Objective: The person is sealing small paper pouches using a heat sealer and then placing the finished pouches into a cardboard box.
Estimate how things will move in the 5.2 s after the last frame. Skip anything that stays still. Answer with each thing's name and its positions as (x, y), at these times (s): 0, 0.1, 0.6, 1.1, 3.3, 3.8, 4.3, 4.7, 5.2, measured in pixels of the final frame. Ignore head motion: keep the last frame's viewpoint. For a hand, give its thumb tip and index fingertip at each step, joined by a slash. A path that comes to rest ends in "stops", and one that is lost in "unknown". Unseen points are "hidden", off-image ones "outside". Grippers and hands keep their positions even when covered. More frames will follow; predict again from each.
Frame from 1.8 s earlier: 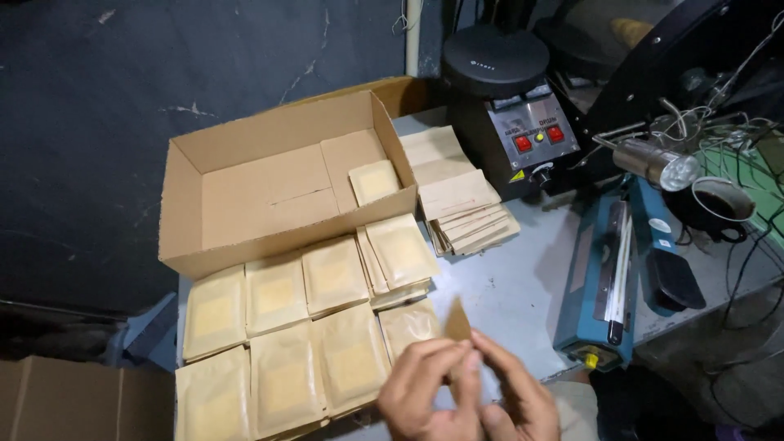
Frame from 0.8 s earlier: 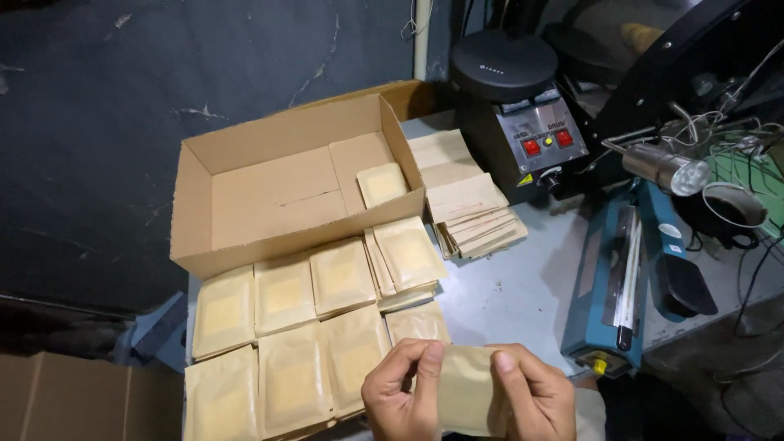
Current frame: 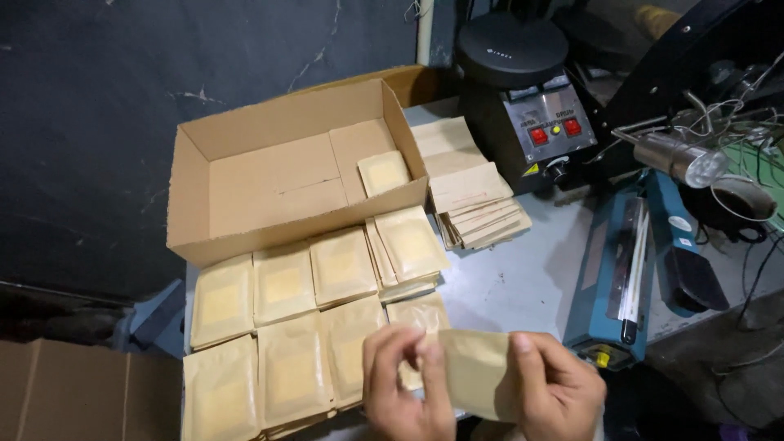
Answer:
kraft paper pouch: (475, 372) (482, 379) (471, 397) (459, 393) (412, 336) (418, 331) stops
kraft paper pouch: (383, 173) (383, 173) (383, 173) (383, 173) (383, 173) (383, 173) (383, 173) (393, 175) (376, 140)
left hand: (426, 343)/(425, 335) (485, 377)/(463, 357) (438, 357)/(453, 358) (450, 386)/(439, 417) unknown
right hand: (521, 337)/(507, 354) (522, 356)/(503, 356) (488, 365)/(493, 345) (493, 369)/(491, 360) (441, 334)/(450, 330) (441, 335)/(448, 339) (445, 329)/(450, 341) (448, 324)/(451, 340) (452, 327)/(456, 337)

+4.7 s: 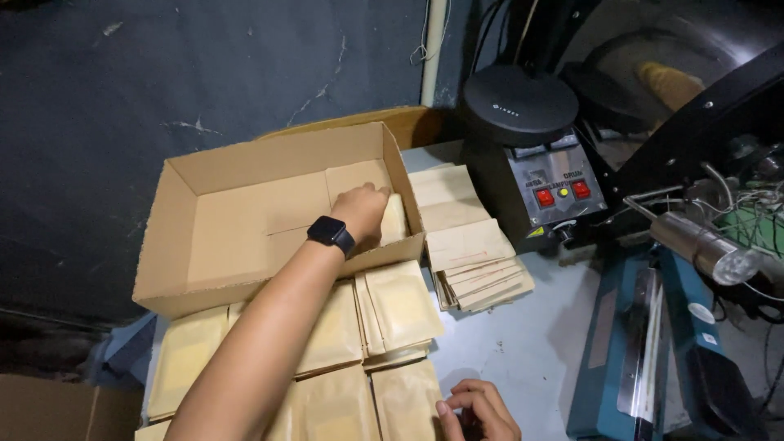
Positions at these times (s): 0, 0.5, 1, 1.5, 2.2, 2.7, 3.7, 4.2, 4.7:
kraft paper pouch: (392, 218) (374, 190) (398, 380) outside outside outside outside (520, 415) (578, 334)
left hand: (370, 230)/(383, 201) (357, 183)/(348, 177) (384, 427)/(363, 393) outside outside (460, 429)/outside (478, 439)/outside (500, 438)/(500, 425) (554, 337)/(547, 317)
right hand: (440, 397)/(443, 415) (444, 400)/(449, 412) (476, 400)/(463, 375) outside (507, 437)/outside (527, 434)/outside outside (568, 437)/(550, 434) outside

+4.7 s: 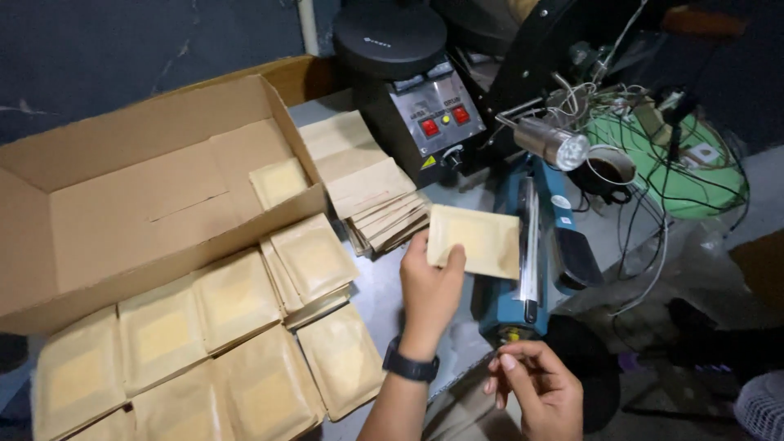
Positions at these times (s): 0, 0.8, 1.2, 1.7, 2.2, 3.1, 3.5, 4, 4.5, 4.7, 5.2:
kraft paper pouch: (474, 243) (497, 242) (494, 243) stops
left hand: (454, 250)/(447, 235) (477, 246)/(472, 232) (477, 246)/(470, 232) (477, 247)/(465, 231) (478, 246)/(465, 231) (469, 235)/(458, 229) stops
right hand: (507, 355)/(499, 357) (615, 218)/(606, 225) (561, 204)/(559, 218) (533, 228)/(531, 233) (525, 231)/(523, 233) (529, 232)/(527, 237) stops

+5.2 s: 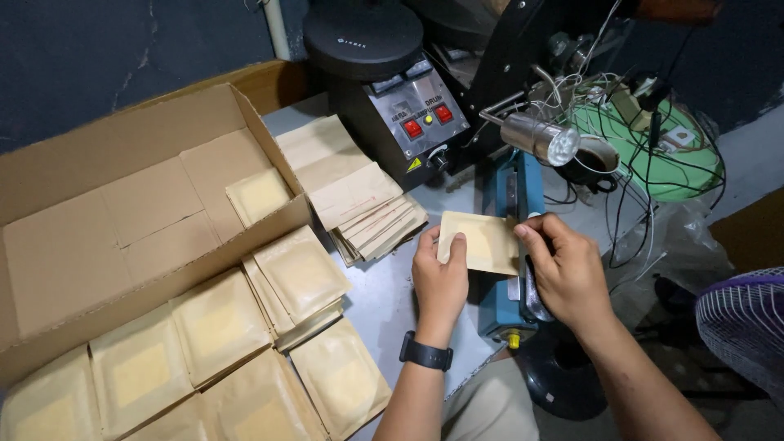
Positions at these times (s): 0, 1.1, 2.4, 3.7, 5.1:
kraft paper pouch: (479, 243) (466, 229) (488, 249) stops
left hand: (457, 235)/(445, 228) (457, 239)/(446, 223) (472, 249)/(440, 212) stops
right hand: (522, 225)/(517, 233) (532, 210)/(534, 209) (526, 219)/(528, 215) (518, 235)/(518, 232) (526, 229)/(522, 229)

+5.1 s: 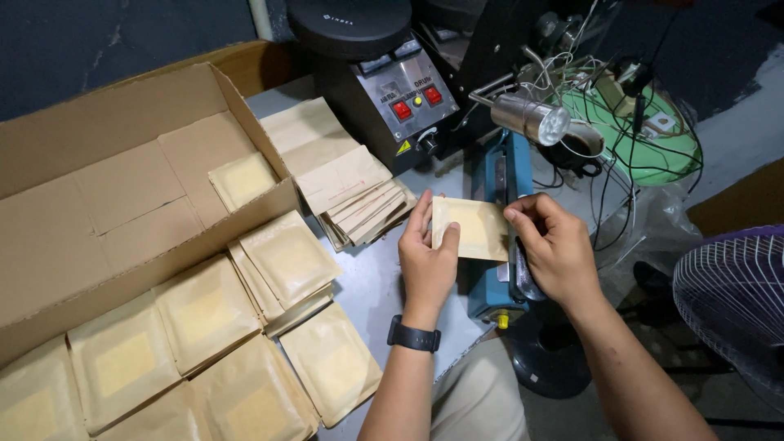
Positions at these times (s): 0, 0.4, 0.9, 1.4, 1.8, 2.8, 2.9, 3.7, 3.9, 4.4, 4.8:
kraft paper pouch: (472, 229) (471, 229) (472, 229) (472, 229) (471, 230) (413, 302) (398, 327) (387, 381) (368, 371) (373, 376) (383, 384)
left hand: (456, 229)/(427, 192) (456, 228)/(426, 191) (442, 220)/(429, 193) (439, 219)/(428, 193) (454, 227)/(416, 194) (393, 338)/(369, 327) (378, 347)/(356, 324) (352, 351)/(357, 355) (331, 358)/(342, 359) (381, 355)/(316, 319) (345, 354)/(358, 365)
right hand: (512, 210)/(509, 210) (513, 210)/(510, 211) (514, 210)/(510, 211) (516, 210)/(511, 211) (516, 206)/(515, 206) (443, 278)/(445, 246) (420, 290)/(419, 283) (404, 320)/(408, 330) (392, 352)/(409, 333) (396, 341)/(388, 336) (405, 331)/(397, 356)

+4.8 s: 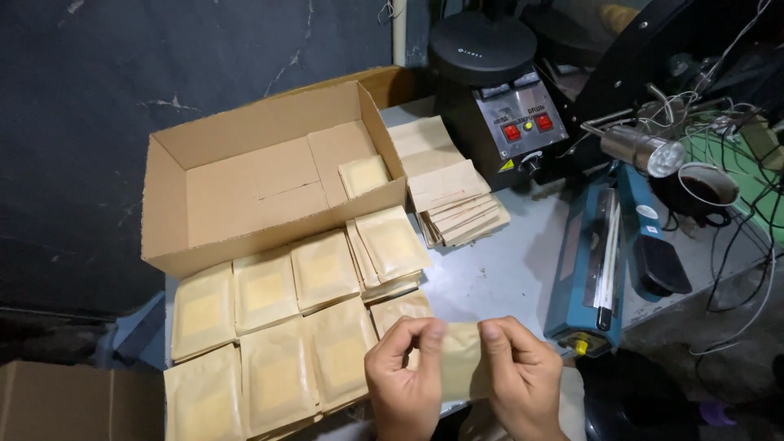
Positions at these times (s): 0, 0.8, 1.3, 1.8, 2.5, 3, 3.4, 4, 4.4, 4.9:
kraft paper pouch: (461, 361) (449, 370) (440, 376) (429, 390) (424, 390) (445, 385) (462, 330) (410, 335) (401, 336) (420, 323)
left hand: (436, 323)/(444, 338) (417, 330)/(423, 359) (430, 343)/(423, 356) (423, 355)/(421, 371) (394, 346)/(380, 391) (433, 385)/(438, 372) (442, 395)/(447, 384) (404, 396)/(407, 403) (371, 390)/(358, 379) (380, 396)/(362, 380)
right hand: (487, 324)/(475, 346) (476, 325)/(483, 367) (458, 334)/(469, 370) (442, 355)/(461, 386) (439, 345)/(454, 380) (480, 394)/(466, 366) (471, 326)/(468, 317) (417, 324)/(427, 307) (407, 331)/(413, 321) (405, 372)/(402, 346)

